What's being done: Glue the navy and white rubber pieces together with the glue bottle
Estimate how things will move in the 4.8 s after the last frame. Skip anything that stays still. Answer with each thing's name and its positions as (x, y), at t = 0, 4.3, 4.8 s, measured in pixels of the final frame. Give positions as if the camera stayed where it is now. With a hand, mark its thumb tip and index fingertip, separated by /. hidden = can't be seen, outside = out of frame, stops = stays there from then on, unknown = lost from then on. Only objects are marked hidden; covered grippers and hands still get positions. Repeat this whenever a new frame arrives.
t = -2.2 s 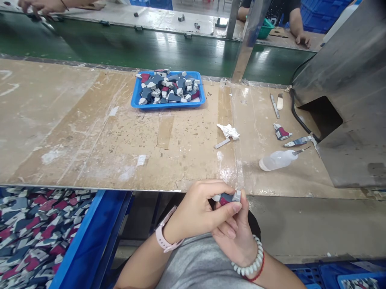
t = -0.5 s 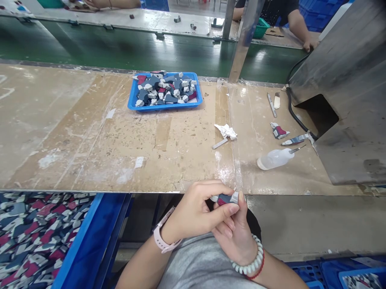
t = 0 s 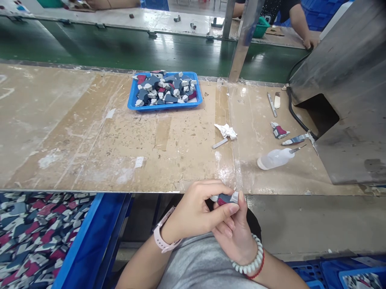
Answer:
navy, white and maroon rubber piece: (295, 140) (310, 139) (332, 237)
right hand: (242, 189)/(233, 225) (296, 144)/(304, 137) (323, 262)/(269, 204)

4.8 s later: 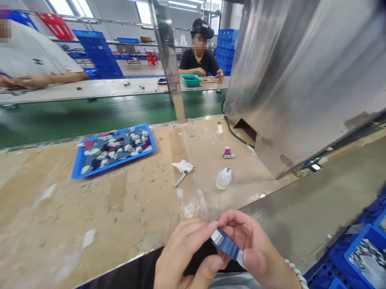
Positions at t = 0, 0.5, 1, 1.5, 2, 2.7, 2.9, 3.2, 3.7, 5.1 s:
translucent glue bottle: (224, 178) (224, 178) (224, 178) (223, 180) (210, 191) (201, 208) (196, 212) (196, 213) (212, 204) (201, 215)
navy, white and maroon rubber piece: (228, 246) (199, 253) (172, 236) (163, 227) (169, 222) (171, 223) (172, 223) (171, 223) (176, 234) (175, 224)
left hand: (215, 259)/(213, 232) (182, 252)/(185, 239) (164, 233)/(170, 227) (166, 229)/(165, 217) (159, 236)/(169, 228) (159, 237)/(170, 235) (164, 236)/(171, 234) (164, 234)/(171, 234) (169, 247)/(177, 249) (169, 228)/(174, 233)
right hand: (246, 269)/(218, 231) (201, 266)/(194, 241) (192, 259)/(196, 228) (216, 186)/(224, 175) (211, 206)/(211, 185) (200, 214)/(203, 207) (192, 220)/(196, 212) (194, 218)/(197, 212) (211, 202)/(210, 200) (194, 221)/(197, 212)

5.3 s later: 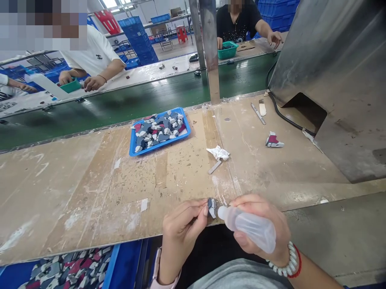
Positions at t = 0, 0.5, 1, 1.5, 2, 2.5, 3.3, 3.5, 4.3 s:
translucent glue bottle: (249, 226) (247, 210) (278, 182) (269, 175) stops
navy, white and maroon rubber piece: (212, 207) (210, 207) (213, 212) (210, 218) (249, 270) outside (241, 277) (240, 280) (226, 264)
left hand: (205, 209)/(210, 219) (204, 207)/(210, 217) (207, 220)/(212, 213) (205, 230)/(207, 215) (234, 270)/(241, 251) outside/(260, 276) outside/(251, 266) outside/(249, 266) (248, 281)/(246, 268)
right hand: (235, 230)/(238, 214) (234, 213)/(237, 203) (271, 187)/(281, 175) (270, 189)/(292, 168) outside/(226, 255) outside/(237, 283) (248, 280)/(223, 280) (247, 282)/(225, 280) (238, 254)/(224, 272)

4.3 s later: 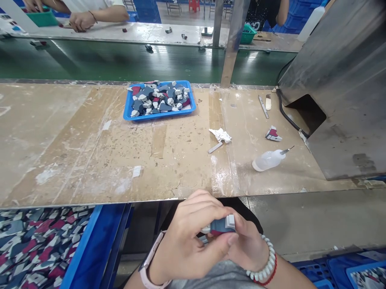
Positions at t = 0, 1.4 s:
navy, white and maroon rubber piece: (221, 226) (222, 238)
left hand: (240, 239)/(240, 229) (245, 262)/(248, 234)
right hand: (234, 217)/(215, 234) (237, 238)/(208, 241)

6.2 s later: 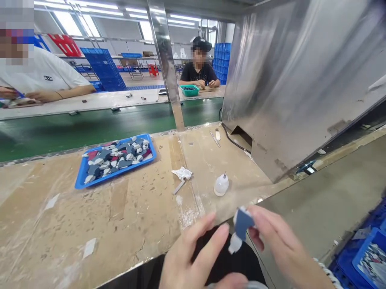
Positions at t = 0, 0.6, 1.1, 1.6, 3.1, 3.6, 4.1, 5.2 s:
translucent glue bottle: (221, 185) (221, 185) (221, 185) (221, 185) (217, 222) (211, 222) (227, 216) (211, 211)
navy, white and maroon rubber piece: (241, 226) (201, 266) (202, 274) (183, 226) (186, 230) (186, 230) (182, 230) (183, 220)
left hand: (231, 266)/(223, 233) (208, 269)/(205, 246) (205, 284)/(199, 262) (182, 228)/(180, 226) (179, 238)/(184, 239) (180, 239)/(186, 238) (176, 250)/(184, 242) (179, 227)/(181, 229)
right hand: (254, 215)/(257, 241) (207, 241)/(199, 266) (204, 262)/(194, 287) (230, 196)/(240, 185) (216, 228)/(215, 219) (211, 238)/(211, 221) (233, 219)/(226, 214) (205, 217)/(209, 210)

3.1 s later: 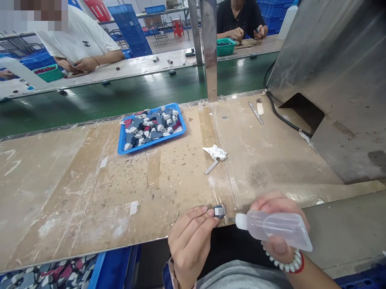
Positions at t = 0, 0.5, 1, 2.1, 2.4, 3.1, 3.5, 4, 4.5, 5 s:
translucent glue bottle: (275, 228) (266, 227) (290, 222) (265, 210) (258, 212) (257, 245) (280, 206) (269, 176) (277, 182) (277, 182)
navy, white and maroon rubber piece: (218, 212) (219, 212) (214, 210) (216, 201) (215, 199) (211, 198) (212, 200) (211, 206) (233, 277) (241, 272)
left hand: (211, 217)/(218, 222) (212, 218)/(220, 222) (208, 228)/(218, 225) (211, 208)/(213, 210) (210, 205)/(213, 207) (207, 198)/(213, 202) (207, 203)/(212, 209) (205, 215)/(210, 203) (215, 288)/(225, 251) outside/(230, 257)
right hand: (272, 234)/(264, 217) (263, 244)/(256, 216) (295, 226)/(278, 212) (249, 211)/(253, 201) (239, 217)/(248, 202) (231, 240)/(240, 218) (261, 203)/(278, 192) (256, 183)/(272, 159) outside outside

